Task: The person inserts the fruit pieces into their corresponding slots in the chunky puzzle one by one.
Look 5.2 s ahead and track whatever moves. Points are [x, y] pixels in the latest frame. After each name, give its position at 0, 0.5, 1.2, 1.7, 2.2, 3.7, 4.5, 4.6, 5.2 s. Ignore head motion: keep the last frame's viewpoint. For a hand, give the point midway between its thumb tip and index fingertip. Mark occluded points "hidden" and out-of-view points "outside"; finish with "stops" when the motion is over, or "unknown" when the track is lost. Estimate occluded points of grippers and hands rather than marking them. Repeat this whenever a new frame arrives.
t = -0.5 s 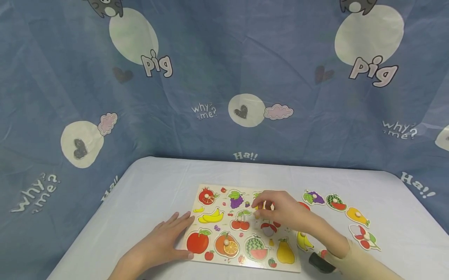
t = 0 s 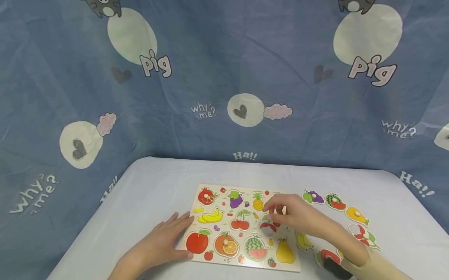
yellow banana puzzle piece: [302, 240] [302, 240] [302, 240] [302, 240] [303, 237] [301, 228] [289, 222] [286, 221] [274, 220]
right hand: [259, 214] [268, 217] [284, 226] [291, 232] [293, 234] [291, 228] [281, 222] [278, 222] [267, 220]

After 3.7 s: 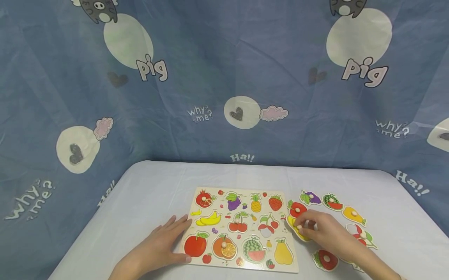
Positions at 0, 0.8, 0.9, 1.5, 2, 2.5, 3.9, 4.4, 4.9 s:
yellow banana puzzle piece: [297, 229] [286, 223] [283, 222] [271, 221] [262, 219] [252, 214] [221, 218] [212, 219] [207, 220]
right hand: [289, 229] [278, 224] [276, 223] [265, 222] [255, 220] [246, 214] [216, 217] [207, 218] [202, 220]

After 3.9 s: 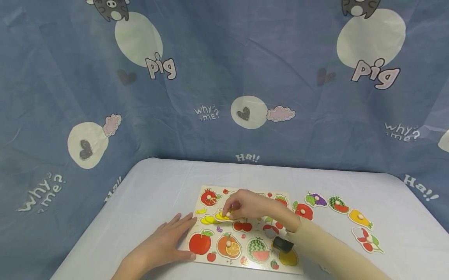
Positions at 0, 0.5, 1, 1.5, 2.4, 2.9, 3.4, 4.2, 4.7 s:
yellow banana puzzle piece: [226, 217] [218, 217] [212, 219] stops
right hand: [221, 216] [212, 216] [207, 218] [205, 218] [218, 210] [232, 203] [247, 199] [277, 200] [289, 205]

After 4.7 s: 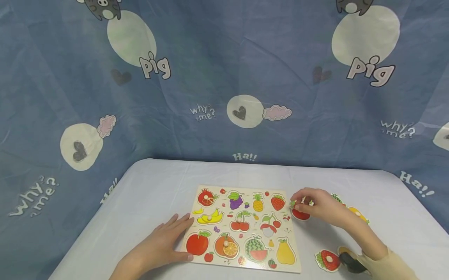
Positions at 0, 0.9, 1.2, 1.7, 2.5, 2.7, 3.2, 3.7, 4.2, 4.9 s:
red apple puzzle piece: [301, 211] [301, 211] [301, 211] [301, 212] [303, 214] [303, 214] [299, 214] [293, 216] [284, 222] [271, 232]
right hand: [286, 203] [292, 210] [292, 211] [293, 211] [295, 213] [294, 213] [293, 212] [287, 215] [278, 220] [265, 230]

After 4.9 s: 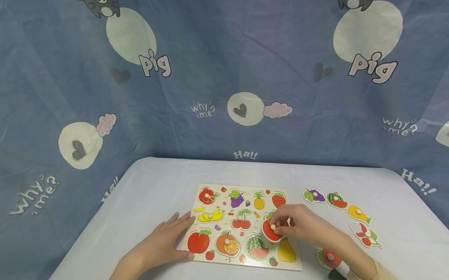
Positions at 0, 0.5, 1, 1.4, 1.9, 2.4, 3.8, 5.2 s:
red apple puzzle piece: [272, 229] [263, 234] [251, 237] [242, 240] [233, 235] [224, 235] [203, 240] [197, 242]
right hand: [266, 228] [257, 232] [245, 236] [235, 238] [227, 234] [218, 234] [197, 238] [192, 240]

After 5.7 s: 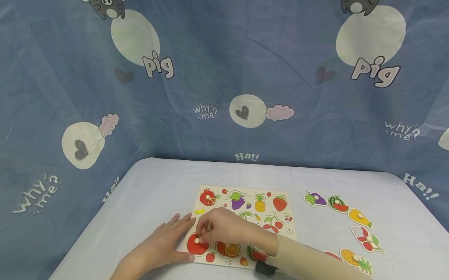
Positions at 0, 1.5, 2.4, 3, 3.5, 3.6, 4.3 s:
right hand: [193, 237] [235, 219] [270, 208] [291, 202] [303, 200] [304, 201] [306, 198]

